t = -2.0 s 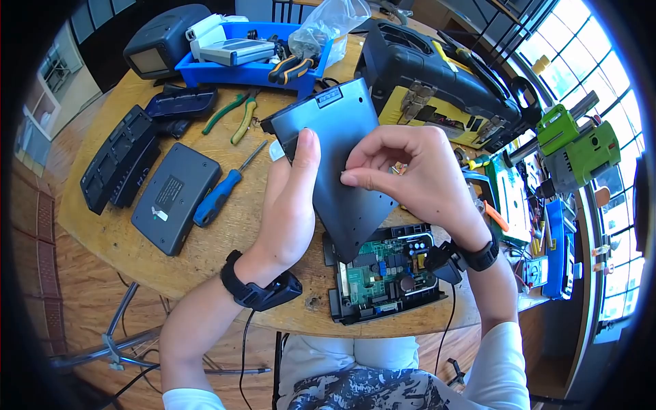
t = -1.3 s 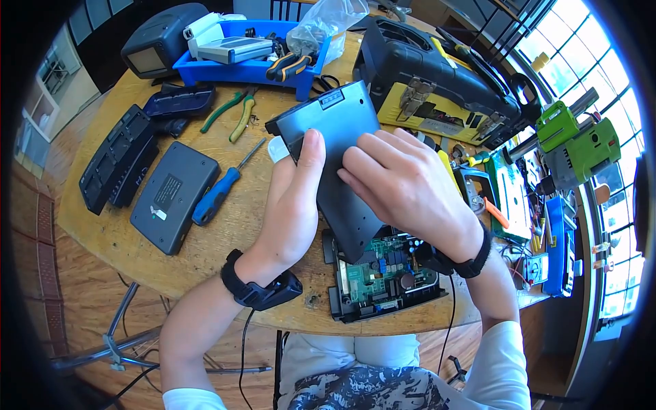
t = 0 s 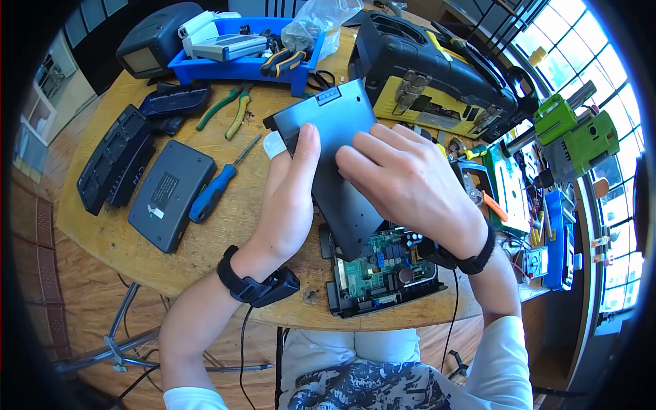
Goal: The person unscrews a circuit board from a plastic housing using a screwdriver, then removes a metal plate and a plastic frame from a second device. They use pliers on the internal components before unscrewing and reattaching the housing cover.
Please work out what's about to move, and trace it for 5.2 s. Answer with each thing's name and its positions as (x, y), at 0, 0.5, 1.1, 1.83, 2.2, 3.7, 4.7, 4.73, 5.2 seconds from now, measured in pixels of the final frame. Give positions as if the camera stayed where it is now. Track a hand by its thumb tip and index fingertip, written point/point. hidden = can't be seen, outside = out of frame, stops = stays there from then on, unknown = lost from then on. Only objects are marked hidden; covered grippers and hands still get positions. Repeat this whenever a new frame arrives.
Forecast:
dark gray plastic housing cover: (337, 161) (337, 162) (339, 161) (340, 157) (348, 139) (358, 150) stops
small silver screw: hidden hidden hidden hidden (347, 150) hidden hidden hidden (360, 162)
left hand: (306, 122)/(350, 132) (304, 122)/(347, 129) (301, 120)/(346, 127) (313, 130)/(355, 135) (309, 130)/(351, 128) (322, 137)/(360, 139) (328, 139)/(365, 139) (329, 140)/(365, 140) (323, 134)/(362, 134)
right hand: (357, 179)/(357, 165) (351, 169)/(357, 160) (352, 170)/(362, 159) (347, 161)/(367, 161) (360, 162)/(367, 154) (363, 169)/(371, 159) (369, 168)/(379, 163) (367, 168)/(379, 162) (369, 181)/(394, 124)

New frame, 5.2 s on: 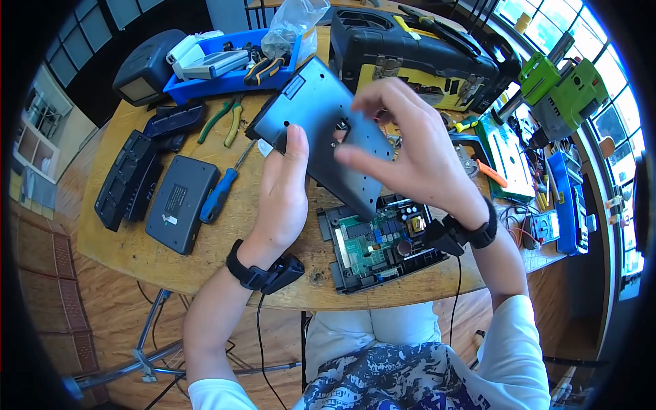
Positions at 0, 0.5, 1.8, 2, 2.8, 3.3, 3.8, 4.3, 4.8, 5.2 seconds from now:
dark gray plastic housing cover: (330, 134) (368, 122) (392, 231) (390, 230) (385, 227) (378, 239) (375, 239) (370, 243) (387, 236) (386, 235)
small silver screw: (333, 145) hidden (389, 247) (389, 247) (388, 250) (395, 256) (395, 252) (388, 250) (397, 253) (393, 250)
left hand: (293, 125)/(334, 120) (357, 197)/(355, 123) (249, 102)/(322, 129) (249, 102)/(323, 130) (264, 108)/(330, 135) (357, 283)/(362, 179) (339, 285)/(364, 203) (341, 286)/(372, 207) (348, 284)/(385, 204) (372, 276)/(408, 210)
right hand: (344, 159)/(359, 106) (384, 192)/(390, 77) (425, 274)/(376, 192) unknown

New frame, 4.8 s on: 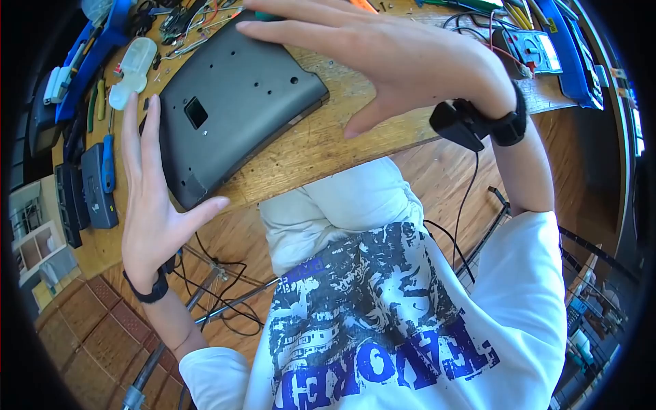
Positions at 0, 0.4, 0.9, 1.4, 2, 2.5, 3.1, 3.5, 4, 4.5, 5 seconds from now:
dark gray plastic housing cover: (220, 111) (229, 108) (227, 113) (229, 104) (229, 104) (229, 104) (240, 91) (239, 84) (222, 87) stops
green and yellow screwdriver: hidden (254, 13) (254, 13) (254, 13) (243, 14) (247, 3) (258, 16) outside outside outside outside
left hand: (206, 188)/(159, 88) (230, 166)/(206, 69) (232, 171)/(165, 68) (186, 155)/(148, 41) outside (215, 119)/(204, 19) (228, 156)/(224, 20) (233, 156)/(220, 21) (187, 43)/(197, 6) (175, 19)/(184, 0) (161, 50)/(161, 43)
right hand: (340, 119)/(252, 22) (320, 124)/(238, 42) (253, 151)/(207, 35) outside (294, 7)/outside (292, 1)/outside (300, 17)/outside outside unknown

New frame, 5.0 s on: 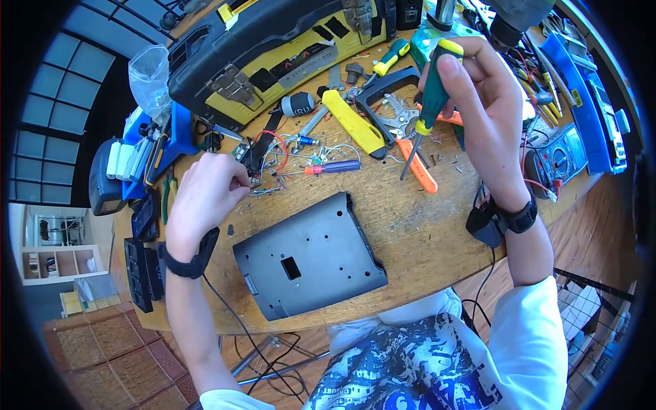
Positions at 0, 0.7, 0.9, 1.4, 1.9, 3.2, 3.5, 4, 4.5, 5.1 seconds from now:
green and yellow screwdriver: (430, 105) (426, 110) (425, 110) (398, 108) (408, 113) (324, 180) (288, 209) (249, 236) (272, 245) (269, 251)
small dark screw: hidden hidden hidden hidden hidden (338, 214) (336, 216) (325, 222) stops
left hand: (241, 191)/(239, 184) (246, 195)/(244, 194) (285, 219)/(289, 210) (307, 224)/(315, 208) (327, 225)/(333, 211) (333, 298)/(306, 196) (333, 293)/(301, 199) (331, 286)/(304, 205) (335, 294)/(304, 202) (334, 293)/(312, 223)
right hand: (440, 65)/(432, 49) (436, 68)/(424, 55) (433, 71)/(424, 57) (434, 79)/(423, 64) (443, 87)/(435, 71) (383, 176)/(369, 89) (323, 206)/(329, 113) (275, 231)/(253, 127) (308, 239)/(275, 212) (292, 258)/(266, 234)

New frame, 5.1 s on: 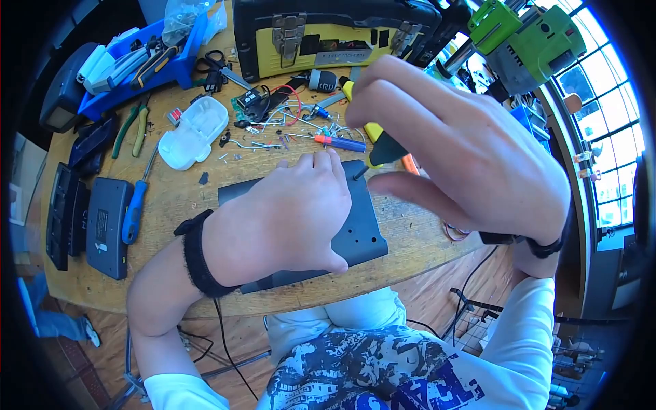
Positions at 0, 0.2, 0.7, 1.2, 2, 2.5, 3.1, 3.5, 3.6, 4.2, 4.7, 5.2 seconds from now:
green and yellow screwdriver: (385, 151) (380, 159) (384, 153) (391, 139) (455, 125) (419, 131) (356, 136) stops
left hand: (333, 261)/(323, 184) (334, 261)/(322, 181) (336, 264)/(323, 165) (334, 261)/(323, 164) (336, 269)/(324, 162) (337, 270)/(324, 158) (336, 269)/(324, 158) (335, 251)/(323, 145) (349, 202)/(348, 100) (286, 54)/(284, 51) (292, 288)/(280, 153) (290, 292)/(283, 156)
right hand: (376, 177)/(389, 135) (383, 179)/(381, 143) (393, 164)/(382, 136) (389, 150)/(398, 125) (450, 125)/(463, 114) (420, 134)/(423, 117) (360, 146)/(357, 118) (420, 100)/(366, 85) (433, 90)/(361, 82) (326, 261)/(290, 112) (359, 259)/(382, 145) (369, 247)/(382, 148)

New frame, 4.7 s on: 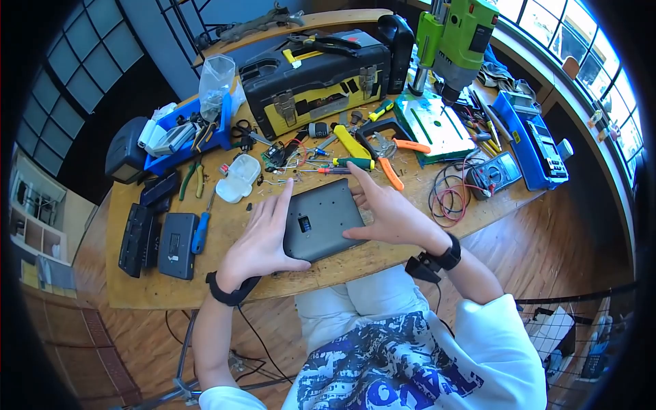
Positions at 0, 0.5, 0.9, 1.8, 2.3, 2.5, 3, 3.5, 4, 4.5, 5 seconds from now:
small silver screw: hidden hidden hidden (306, 235) (305, 236) (305, 235) (306, 235) (306, 235) (308, 231) (312, 221) hidden
left hand: (306, 266)/(288, 181) (305, 268)/(289, 181) (289, 272)/(264, 192) (291, 274)/(261, 197) (289, 271)/(258, 195) (288, 269)/(255, 194) (290, 271)/(254, 194) (289, 271)/(252, 197) (286, 270)/(261, 187) (291, 263)/(260, 184) (291, 258)/(254, 188)
right hand: (347, 239)/(350, 164) (351, 230)/(351, 165) (359, 249)/(329, 175) (360, 242)/(321, 180) (359, 243)/(320, 181) (359, 242)/(319, 181) (357, 243)/(321, 183) (354, 243)/(322, 181) (411, 172)/(408, 157) (403, 167)/(405, 162) (297, 232)/(299, 223)

